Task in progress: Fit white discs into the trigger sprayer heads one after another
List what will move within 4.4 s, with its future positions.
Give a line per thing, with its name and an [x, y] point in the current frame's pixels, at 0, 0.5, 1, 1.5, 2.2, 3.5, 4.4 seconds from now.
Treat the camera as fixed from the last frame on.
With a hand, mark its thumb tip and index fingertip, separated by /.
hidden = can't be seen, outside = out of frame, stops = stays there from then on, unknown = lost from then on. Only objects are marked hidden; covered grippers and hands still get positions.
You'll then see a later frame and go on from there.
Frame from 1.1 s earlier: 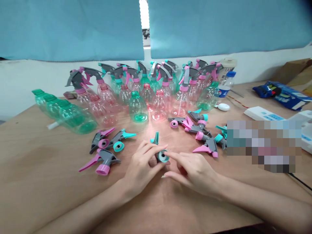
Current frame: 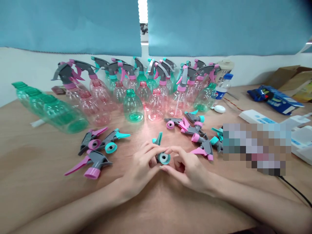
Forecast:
white disc: [164, 158] [165, 159] [167, 161] [169, 163] [180, 147] [167, 161] [167, 164]
left hand: [166, 162]/[170, 154] [166, 164]/[170, 155] [169, 165]/[171, 161] [166, 163]/[170, 159] [164, 161]/[167, 150] [169, 168]/[174, 156] [168, 168]/[172, 156]
right hand: [165, 167]/[164, 155] [163, 170]/[164, 157] [164, 169]/[166, 160] [164, 168]/[167, 166] [178, 150]/[176, 149] [171, 161]/[170, 156] [175, 169]/[169, 160]

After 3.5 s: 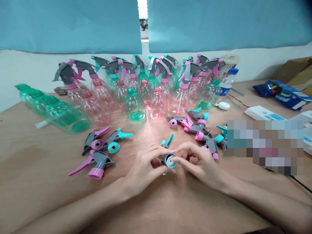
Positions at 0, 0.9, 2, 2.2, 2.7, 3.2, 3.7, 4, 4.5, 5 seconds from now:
teal and grey sprayer head: [167, 157] [167, 158] [164, 158] [165, 159] [166, 161] [166, 159] [167, 158] [165, 160] [102, 143] [104, 144]
white disc: [171, 161] [171, 163] [169, 160] [171, 162] [170, 161] [169, 160] [169, 160] [168, 162] [103, 144] [104, 145]
left hand: [173, 167]/[178, 155] [172, 168]/[176, 156] [170, 166]/[175, 153] [173, 170]/[177, 156] [173, 170]/[176, 156] [172, 168]/[176, 153] [172, 167]/[175, 154] [168, 168]/[172, 157] [105, 148]/[114, 136] [123, 145]/[135, 137]
right hand: [175, 160]/[174, 155] [179, 168]/[173, 160] [175, 164]/[173, 159] [175, 166]/[172, 161] [176, 162]/[178, 169] [175, 169]/[171, 166] [171, 179]/[171, 160] [178, 176]/[175, 157] [175, 176]/[175, 166] [176, 167]/[179, 168]

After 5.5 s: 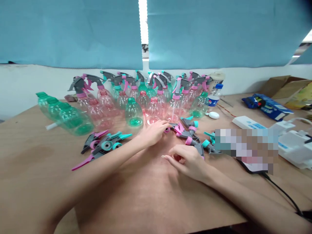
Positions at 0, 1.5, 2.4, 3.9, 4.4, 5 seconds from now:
pink and grey sprayer head: [170, 128] [156, 149] [157, 149] [159, 150] [160, 152] [162, 156]
teal and grey sprayer head: [190, 122] [190, 119] [194, 139] [171, 130] stops
white disc: hidden [159, 150] [159, 150] [160, 152] [161, 154] [164, 158]
pink and grey sprayer head: [198, 148] [198, 148] [197, 151] [179, 136] stops
left hand: [164, 131]/[173, 129] [159, 155]/[161, 148] [161, 155]/[161, 150] [160, 158]/[161, 149] [158, 159]/[163, 151] [165, 165]/[167, 157]
right hand: [167, 157]/[171, 162] [193, 122]/[191, 117] [196, 169]/[193, 134] [161, 159]/[162, 152] [161, 163]/[160, 154] [167, 159]/[165, 160]

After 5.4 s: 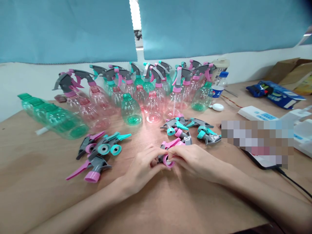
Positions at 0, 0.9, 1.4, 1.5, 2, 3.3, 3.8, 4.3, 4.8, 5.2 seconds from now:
pink and grey sprayer head: [166, 157] [162, 149] [162, 150] [162, 150] [162, 150] [164, 157] [165, 157] [164, 157] stops
white disc: [169, 160] [167, 155] [168, 155] [167, 155] [172, 148] [167, 160] [167, 159] [167, 160] [167, 161] hidden
left hand: [169, 168]/[171, 159] [163, 158]/[166, 150] [162, 159]/[166, 150] [162, 159]/[166, 150] [163, 158]/[166, 149] [165, 163]/[171, 153] [165, 164]/[171, 153] [167, 165]/[173, 152] [166, 164]/[168, 158] [168, 165]/[170, 158]
right hand: [172, 158]/[170, 162] [172, 158]/[170, 159] [170, 158]/[171, 158] [170, 159]/[173, 159] [173, 150]/[168, 146] [173, 156]/[167, 156] [176, 156]/[173, 153] [176, 163]/[172, 160] [175, 162]/[169, 159] [174, 161]/[168, 157]

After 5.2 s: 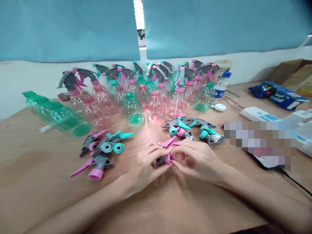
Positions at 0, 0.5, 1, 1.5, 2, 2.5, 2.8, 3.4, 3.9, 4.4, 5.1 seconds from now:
pink and grey sprayer head: [165, 156] [165, 156] [166, 156] [165, 154] [165, 157] [162, 151] [118, 146] [90, 154] [86, 158] [82, 162] [82, 162]
white disc: hidden hidden hidden hidden hidden [164, 152] [122, 147] [94, 153] [88, 157] [82, 161] [82, 161]
left hand: [170, 164]/[172, 157] [171, 164]/[174, 157] [171, 164]/[175, 153] [169, 161]/[173, 150] [171, 164]/[174, 153] [162, 158]/[167, 149] [120, 151]/[123, 142] [89, 163]/[98, 144] [112, 164]/[115, 153] [150, 148]/[156, 145] [172, 138]/[183, 133]
right hand: [177, 159]/[171, 155] [174, 159]/[172, 161] [177, 159]/[173, 156] [175, 157]/[173, 156] [174, 162]/[172, 159] [180, 161]/[177, 152] [179, 166]/[176, 159] [174, 167]/[173, 164] [174, 167]/[174, 168] [176, 149]/[177, 133] [179, 149]/[183, 133]

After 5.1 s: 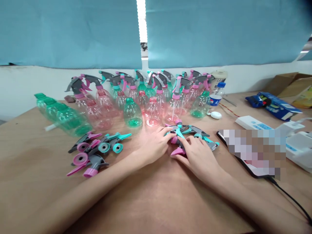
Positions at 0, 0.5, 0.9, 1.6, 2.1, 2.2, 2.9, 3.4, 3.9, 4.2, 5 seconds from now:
teal and grey sprayer head: [175, 131] [164, 136] [159, 152] [151, 157] [154, 162] [153, 162] [154, 161] [153, 160] [154, 161] [154, 162] [154, 165]
left hand: [166, 142]/[177, 138] [162, 145]/[170, 137] [163, 165]/[166, 155] [154, 164]/[150, 154] [156, 169]/[155, 162] [156, 169]/[155, 161] [156, 169]/[155, 162] [155, 167]/[155, 160] [155, 169]/[155, 161] [155, 169]/[155, 163] [156, 171]/[158, 166]
right hand: [173, 153]/[177, 138] [175, 153]/[180, 146] [178, 151]/[179, 149] [183, 149]/[175, 146] [157, 165]/[155, 164] [157, 165]/[155, 163] [155, 171]/[152, 163] [155, 173]/[154, 159] [155, 172]/[153, 162] [155, 173]/[151, 162] [159, 168]/[155, 170]

